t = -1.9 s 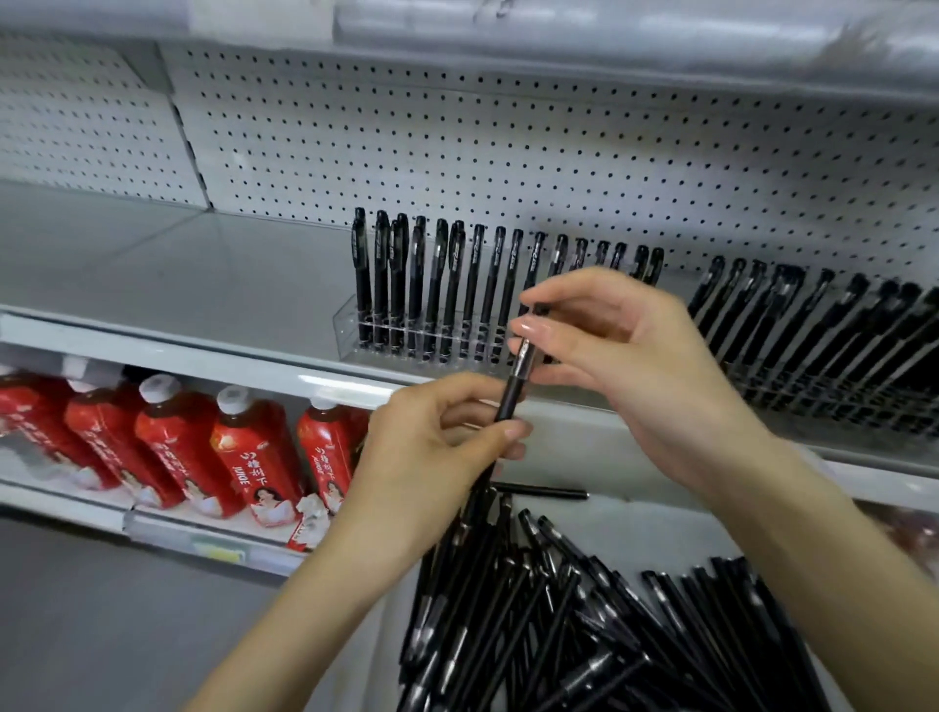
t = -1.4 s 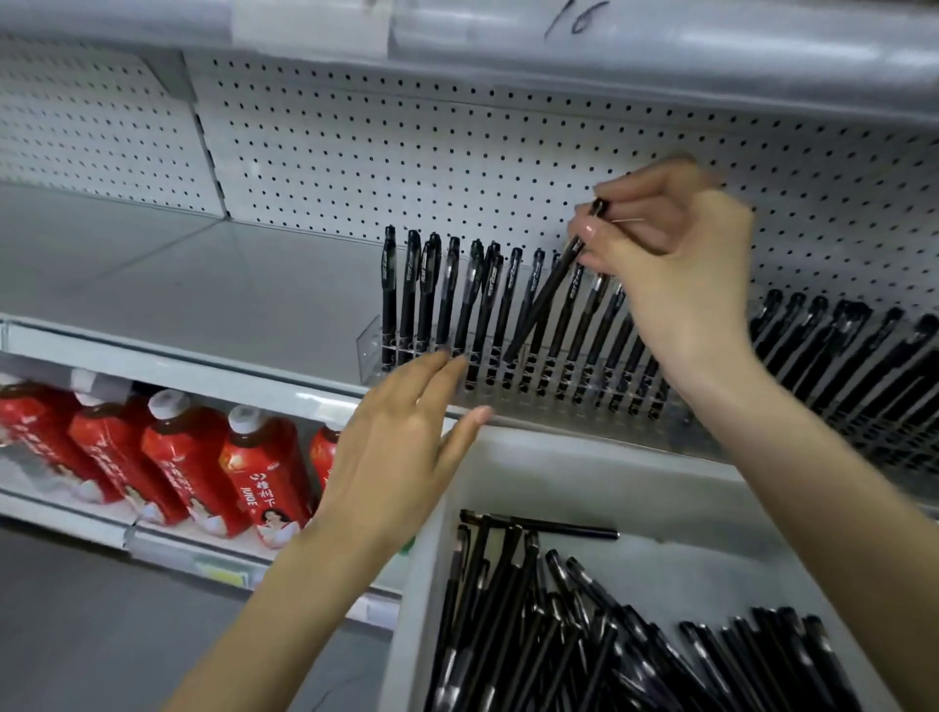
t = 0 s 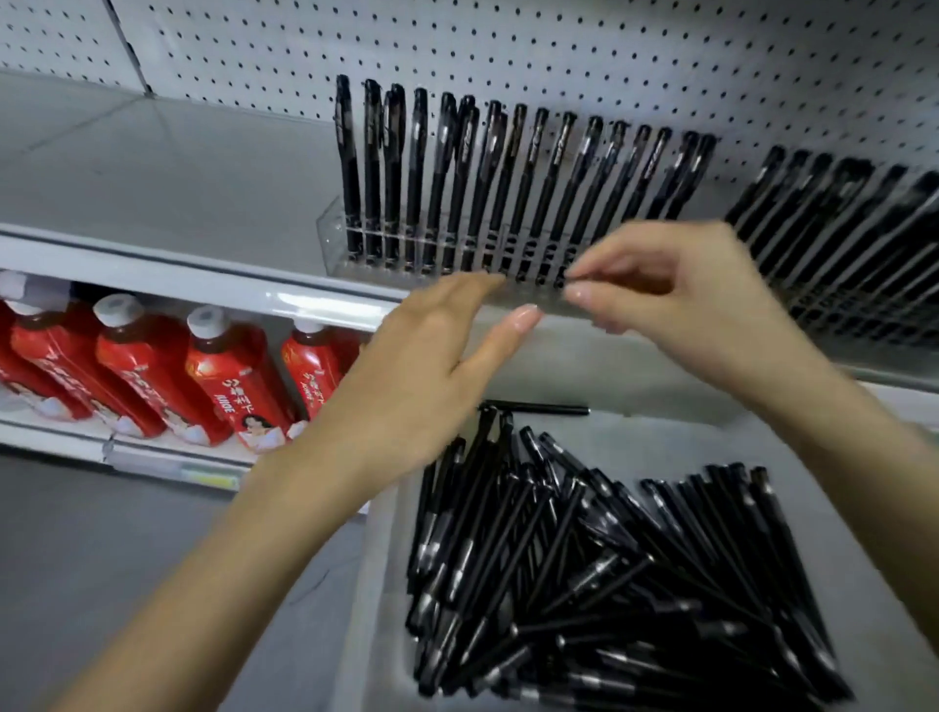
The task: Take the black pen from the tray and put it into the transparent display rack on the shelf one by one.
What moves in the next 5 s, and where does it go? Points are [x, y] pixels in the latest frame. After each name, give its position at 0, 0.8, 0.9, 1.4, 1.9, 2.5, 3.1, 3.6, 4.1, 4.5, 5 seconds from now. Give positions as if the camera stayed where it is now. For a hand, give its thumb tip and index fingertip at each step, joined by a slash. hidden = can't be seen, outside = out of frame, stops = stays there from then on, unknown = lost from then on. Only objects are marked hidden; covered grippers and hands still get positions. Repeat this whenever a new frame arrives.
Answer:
black pen: hidden [690, 499] [680, 386] [577, 132] [514, 186] [505, 190] stops
black pen: hidden hidden hidden hidden hidden hidden hidden hidden [664, 484] [660, 189] [598, 137]
left hand: [540, 311]/[510, 266] [576, 357]/[541, 289] [563, 307]/[523, 250] [520, 281]/[475, 225] [528, 292]/[472, 239] [530, 294]/[471, 234] [540, 280]/[482, 212] [605, 378]/[556, 298] [602, 340]/[558, 274] [556, 278]/[506, 223] [553, 297]/[495, 230]
right hand: [573, 312]/[576, 302] [650, 442]/[655, 403] [703, 348]/[721, 290] [604, 57]/[657, 16] [522, 124]/[540, 96] [505, 136]/[523, 99] [571, 165]/[590, 125] [605, 498]/[622, 481] [632, 432]/[643, 410] [674, 68]/[726, 11] [618, 54]/[691, 31]

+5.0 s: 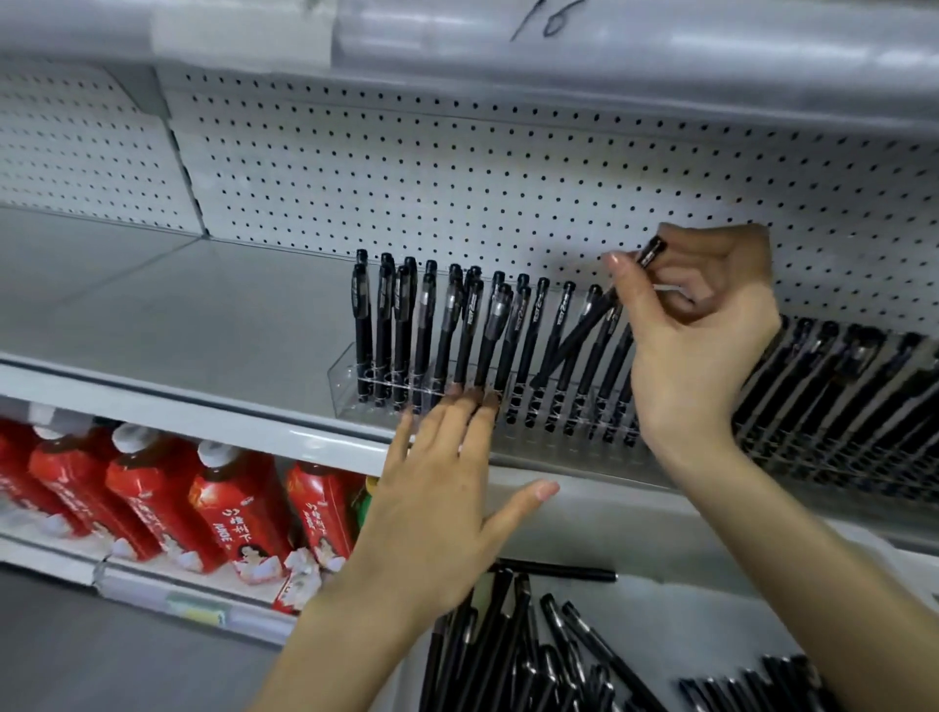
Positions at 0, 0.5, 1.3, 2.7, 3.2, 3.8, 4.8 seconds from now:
black pen: [596, 313] [542, 345] [529, 361] stops
black pen: [613, 658] [613, 658] [613, 658] [647, 673] [624, 559] [635, 347] [559, 356]
left hand: [556, 477]/[499, 386] [555, 484]/[501, 381] [559, 483]/[500, 389] [564, 543]/[521, 458] [606, 533]/[590, 493] [587, 455]/[553, 422] [546, 460]/[507, 410]
right hand: [609, 250]/[675, 242] [540, 317]/[570, 284] [526, 331]/[551, 281] [607, 631]/[616, 628] [653, 526]/[658, 444] [660, 300]/[731, 240] [559, 317]/[579, 285]

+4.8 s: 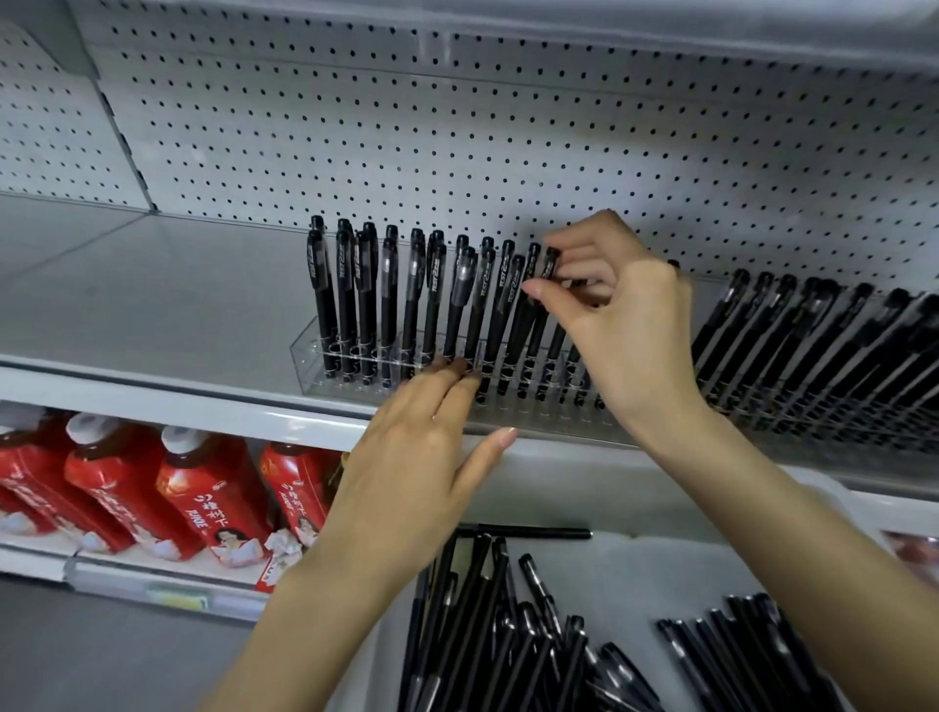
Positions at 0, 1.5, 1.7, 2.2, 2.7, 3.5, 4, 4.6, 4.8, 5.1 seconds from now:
black pen: hidden outside outside [583, 699] [623, 317] [554, 320] [548, 322] [543, 332] stops
left hand: [515, 424]/[477, 377] [533, 474]/[507, 420] [535, 476]/[507, 424] [539, 476]/[503, 415] [541, 422]/[487, 353] [545, 446]/[482, 366] [542, 446]/[477, 379] [532, 433]/[478, 343] [534, 457]/[481, 386] [539, 487]/[500, 421]
right hand: [524, 279]/[543, 245] [570, 607]/[578, 596] [550, 657]/[570, 641] [590, 599]/[610, 584] [652, 244]/[680, 218] [559, 267]/[585, 244] [546, 279]/[568, 253] [577, 292]/[596, 253] [552, 536]/[548, 502] [532, 597]/[538, 585]

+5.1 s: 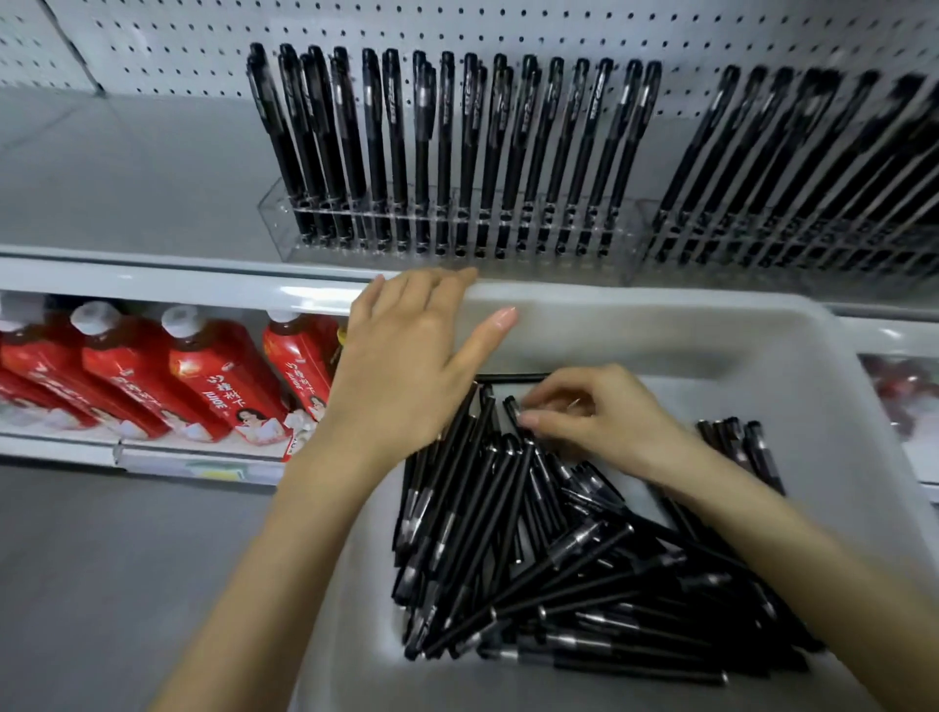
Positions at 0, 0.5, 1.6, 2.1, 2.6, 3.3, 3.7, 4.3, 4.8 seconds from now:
black pen: hidden [557, 493] [610, 73] [550, 143] [539, 165] stops
black pen: hidden hidden hidden hidden hidden hidden [648, 509] [641, 298] [617, 84]
left hand: [507, 305]/[476, 262] [510, 309]/[477, 265] [532, 250]/[482, 190] [527, 266]/[473, 198] [530, 270]/[472, 197] [516, 321]/[466, 258] [519, 320]/[469, 262] [529, 294]/[474, 222] [545, 275]/[484, 204]
right hand: [513, 420]/[519, 411] [514, 475]/[529, 431] outside [545, 53]/[580, 38] [538, 106]/[560, 71] [565, 456]/[571, 445] [575, 481]/[587, 473] [658, 182]/[677, 149] outside

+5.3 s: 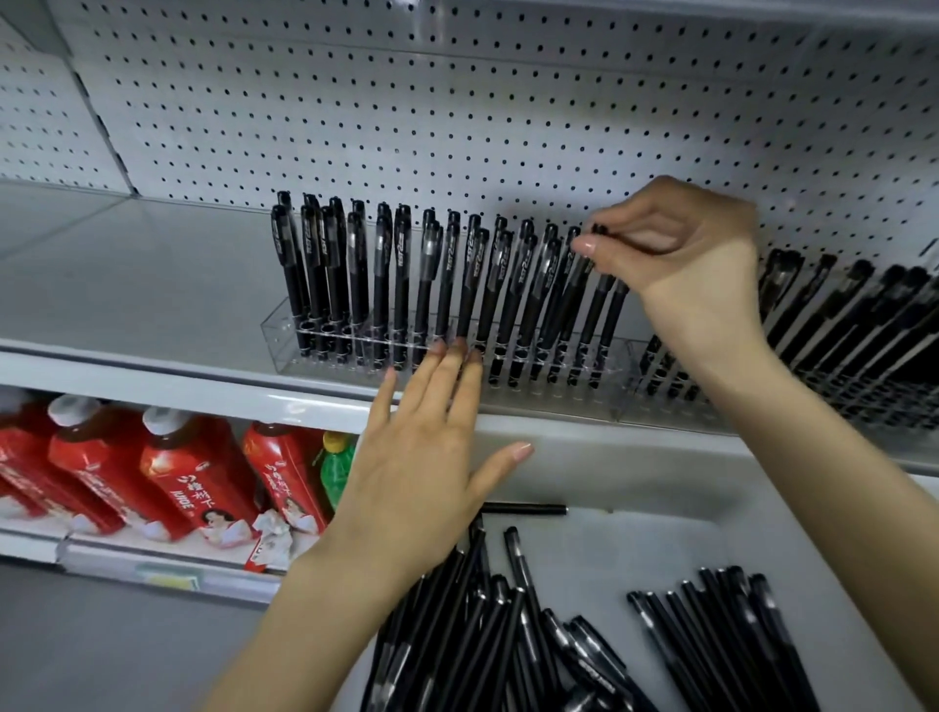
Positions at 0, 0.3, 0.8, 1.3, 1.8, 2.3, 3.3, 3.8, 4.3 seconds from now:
black pen: hidden hidden hidden [634, 707] outside [656, 506] [615, 262] [581, 316] [586, 318]
left hand: [534, 431]/[477, 349] [533, 430]/[474, 345] [530, 423]/[477, 336] [530, 481]/[484, 392] [533, 484]/[483, 394] [557, 443]/[510, 341] [569, 438]/[506, 330] [571, 436]/[504, 332] [546, 419]/[500, 330]
right hand: [572, 238]/[595, 227] [555, 259]/[577, 243] [589, 233]/[607, 199] [572, 652]/[577, 638] [566, 666]/[587, 674] [638, 421]/[638, 385] [639, 192]/[669, 176] [597, 258]/[611, 244] [634, 267]/[638, 252]

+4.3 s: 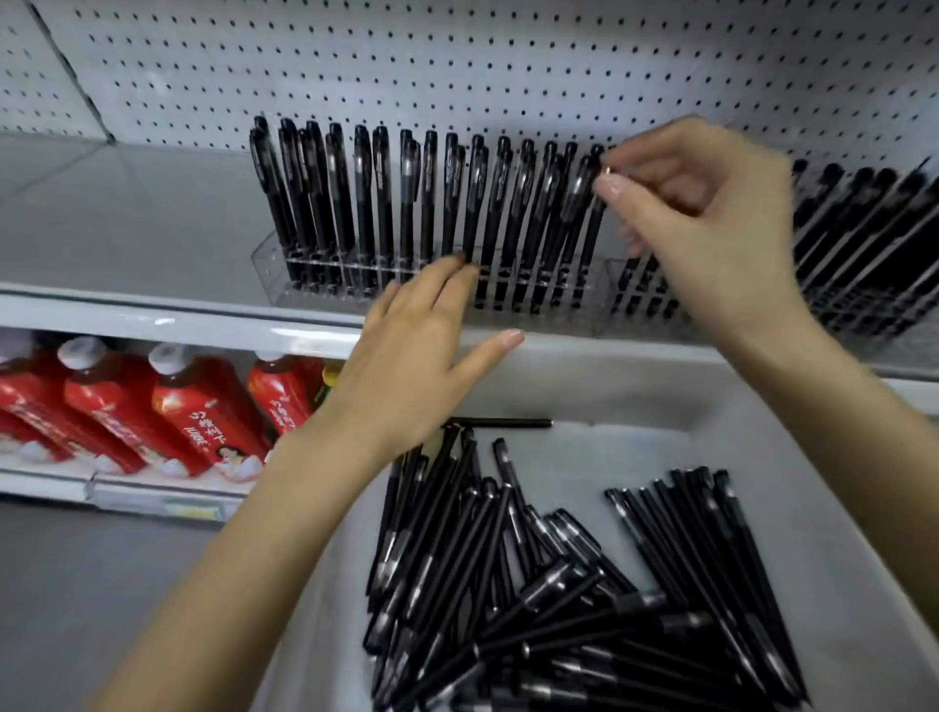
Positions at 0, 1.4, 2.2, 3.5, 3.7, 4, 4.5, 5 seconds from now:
black pen: hidden [584, 414] [657, 188] [582, 241] stops
black pen: hidden hidden hidden [610, 569] [610, 569] [610, 569] [609, 580] [627, 540]
left hand: [521, 326]/[479, 250] [565, 394]/[541, 354] [568, 310]/[532, 280] [557, 340]/[519, 270] [538, 379]/[506, 308] [526, 387]/[492, 323] stops
right hand: [600, 173]/[604, 158] [616, 354]/[617, 321] [673, 124]/[737, 69] [636, 212]/[651, 187] [587, 453]/[594, 438] [558, 551]/[578, 534] [544, 546]/[569, 526] [566, 486]/[572, 475]

